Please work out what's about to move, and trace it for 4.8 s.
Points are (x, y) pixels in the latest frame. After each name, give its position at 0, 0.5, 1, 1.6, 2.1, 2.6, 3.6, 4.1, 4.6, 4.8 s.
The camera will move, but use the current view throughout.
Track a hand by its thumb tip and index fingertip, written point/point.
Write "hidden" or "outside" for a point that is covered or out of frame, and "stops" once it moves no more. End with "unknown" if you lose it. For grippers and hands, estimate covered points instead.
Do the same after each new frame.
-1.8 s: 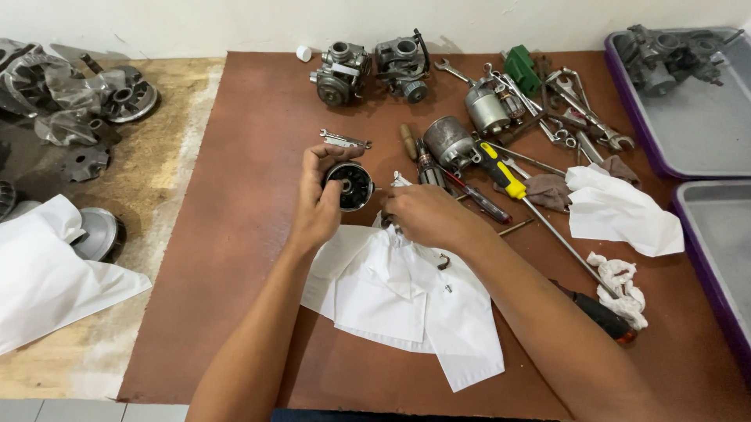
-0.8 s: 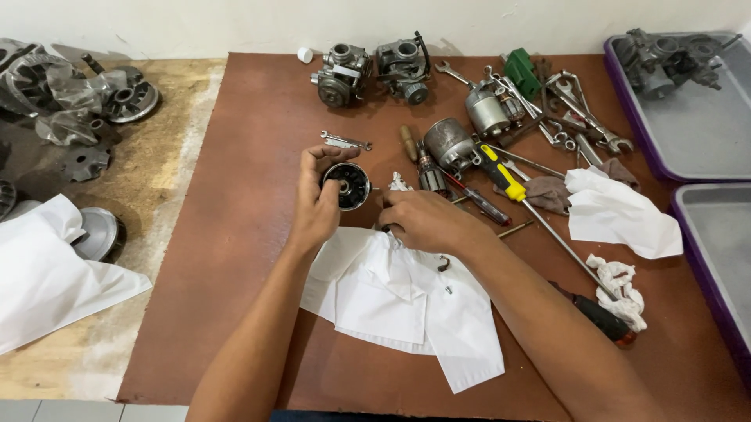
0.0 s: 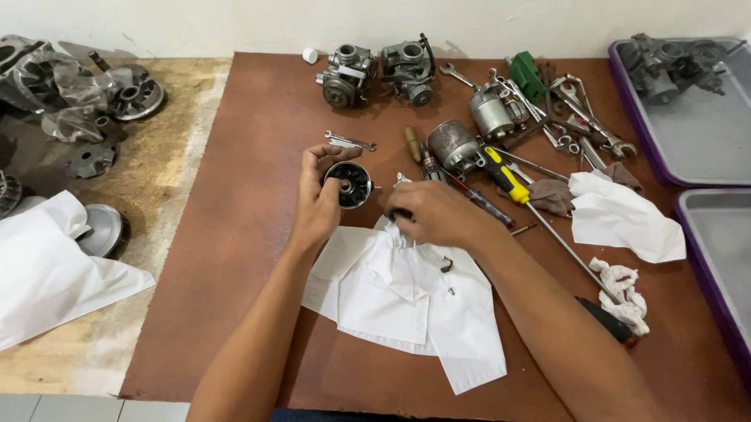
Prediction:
round metal motor end cap: (349, 184) (354, 187) (356, 191) (354, 191) (374, 197) (377, 193) (392, 163) (399, 165) (396, 162) (393, 163)
left hand: (338, 186)/(339, 151) (342, 185)/(344, 152) (344, 188)/(353, 154) (343, 187)/(351, 156) (363, 193)/(378, 182) (374, 194)/(378, 177) (349, 182)/(377, 145) (360, 172)/(396, 181) (357, 164)/(395, 185) (355, 167)/(391, 183)
right hand: (396, 218)/(395, 220) (413, 172)/(405, 147) (413, 177)/(406, 156) (400, 194)/(397, 170) (403, 206)/(390, 174) (393, 205)/(388, 173) (402, 178)/(427, 146) (409, 174)/(429, 148) (408, 169)/(419, 144) (410, 172)/(420, 138)

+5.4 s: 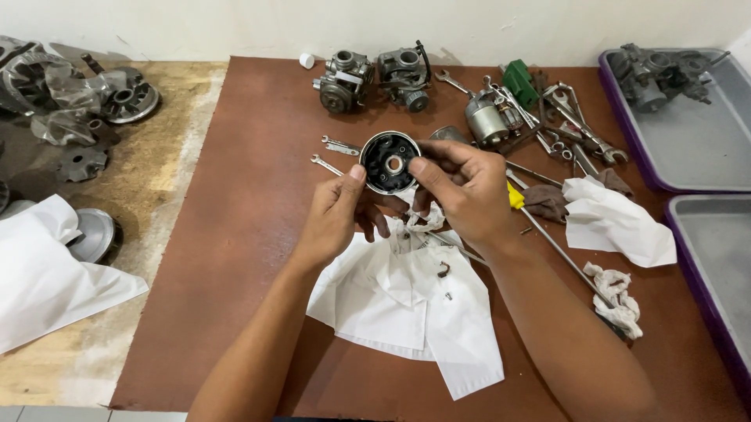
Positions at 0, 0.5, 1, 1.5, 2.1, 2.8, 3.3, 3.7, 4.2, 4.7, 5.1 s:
round metal motor end cap: (391, 163) (403, 165) (407, 174) (402, 171) (412, 186) (415, 199) (414, 193) (406, 189) (411, 190) (406, 193) (392, 196)
left hand: (354, 167)/(388, 189) (378, 183)/(386, 172) (395, 199)/(387, 190) (374, 188)/(385, 195) (406, 222)/(380, 223) (413, 236)/(383, 226) (410, 229)/(381, 225) (402, 217)/(385, 230) (407, 223)/(377, 227) (406, 233)/(395, 183) (398, 229)/(394, 173)
right hand: (417, 163)/(412, 147) (432, 155)/(416, 142) (437, 164)/(418, 148) (433, 157)/(421, 160) (440, 157)/(428, 173) (435, 173)/(410, 168) (443, 161)/(417, 165) (443, 163)/(415, 167) (441, 159)/(424, 179) (428, 170)/(407, 158) (410, 192)/(394, 160)

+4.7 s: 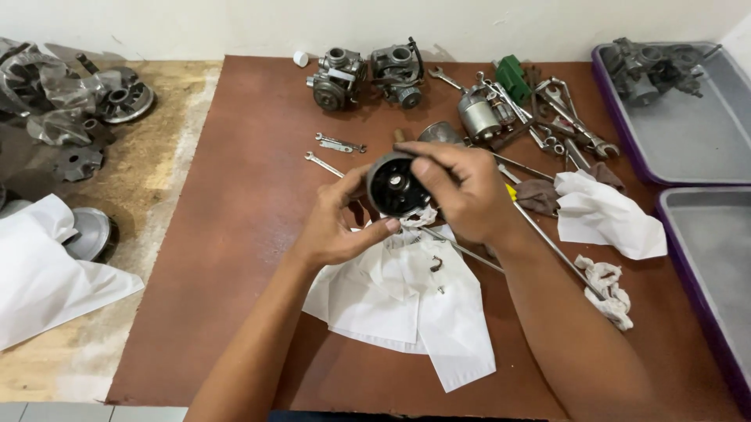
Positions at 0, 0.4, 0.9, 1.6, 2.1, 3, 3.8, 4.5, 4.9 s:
round metal motor end cap: (398, 185) (384, 188) (389, 183) (390, 181) (386, 186) (383, 190) (373, 185) (366, 182) (365, 184)
left hand: (399, 225)/(387, 175) (391, 222)/(386, 165) (397, 215)/(393, 172) (393, 210)/(388, 192) (386, 216)/(380, 193) (379, 215)/(377, 206) (370, 208)/(367, 202) (375, 209)/(364, 188) (377, 213)/(365, 186)
right hand: (419, 162)/(399, 150) (401, 184)/(384, 152) (407, 171)/(389, 149) (408, 163)/(393, 152) (400, 168)/(385, 158) (402, 171)/(387, 165) (406, 181)/(393, 163) (381, 211)/(379, 147) (384, 207)/(371, 157)

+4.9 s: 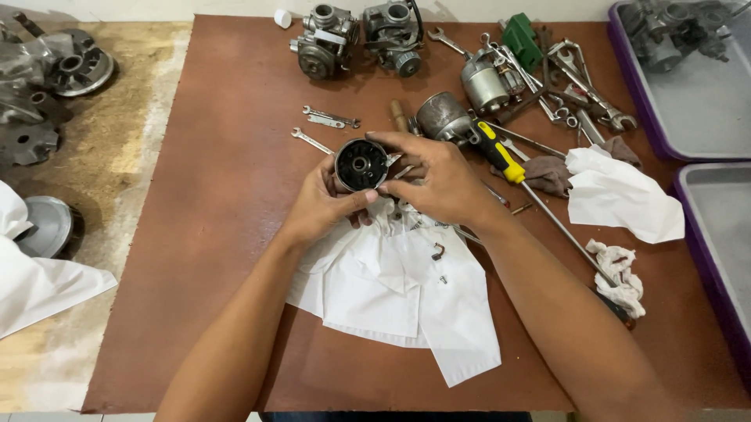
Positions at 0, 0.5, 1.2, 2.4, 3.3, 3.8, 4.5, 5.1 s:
round metal motor end cap: (361, 165) (360, 169) (359, 168) (358, 170) (360, 171) (360, 172) (320, 145) (325, 150)
left hand: (376, 197)/(361, 167) (382, 207)/(362, 169) (376, 189)/(361, 170) (380, 198)/(360, 171) (380, 209)/(364, 170) (379, 202)/(362, 169) (343, 165)/(330, 160) (348, 171)/(334, 163)
right hand: (384, 191)/(369, 135) (388, 192)/(370, 140) (388, 191)/(368, 141) (389, 189)/(368, 142) (390, 190)/(371, 144) (389, 189)/(369, 146) (424, 190)/(418, 174) (438, 190)/(428, 177)

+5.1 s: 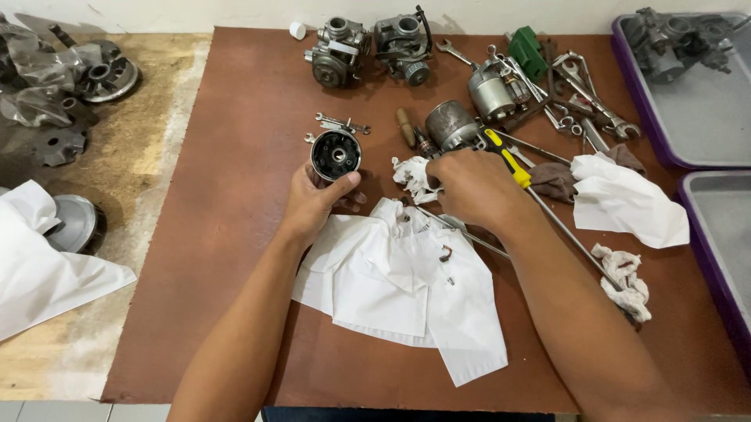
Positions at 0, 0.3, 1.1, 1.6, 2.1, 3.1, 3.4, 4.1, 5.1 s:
round metal motor end cap: (336, 155) (336, 155) (336, 156) (339, 156) (340, 159) (343, 160) (341, 159) (283, 137) (270, 137)
small carbon brush with wire: hidden hidden (400, 179) (399, 177) (401, 176) (401, 174) (405, 167) hidden (419, 249)
left hand: (357, 175)/(344, 168) (358, 176)/(345, 169) (357, 176)/(345, 168) (362, 179)/(349, 170) (365, 184)/(350, 171) (365, 187)/(350, 172) (364, 186)/(349, 172) (310, 146)/(297, 146) (295, 152)/(283, 148)
right hand: (445, 195)/(435, 182) (416, 205)/(411, 196) (412, 186)/(405, 173) (412, 182)/(404, 173) (410, 182)/(406, 169) (410, 181)/(404, 169) (416, 176)/(409, 158) (430, 188)/(420, 181) (428, 246)/(417, 242)

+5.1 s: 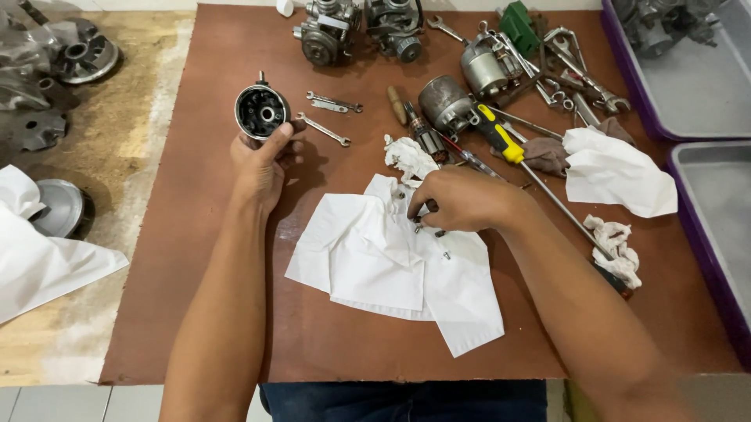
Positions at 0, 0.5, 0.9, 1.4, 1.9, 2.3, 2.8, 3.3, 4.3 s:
round metal motor end cap: (262, 111) (261, 110) (268, 117) (280, 121) (282, 120) (285, 121) stops
left hand: (288, 127)/(276, 123) (289, 125)/(277, 122) (301, 133)/(281, 126) (312, 140)/(289, 127) (314, 141)/(291, 126) stops
right hand: (427, 219)/(415, 216) (428, 222)/(412, 212) (423, 222)/(415, 209) (426, 220)/(417, 213) (428, 220)/(419, 212) (430, 222)/(419, 217) (441, 209)/(430, 204) (451, 214)/(444, 204) (444, 219)/(436, 216)

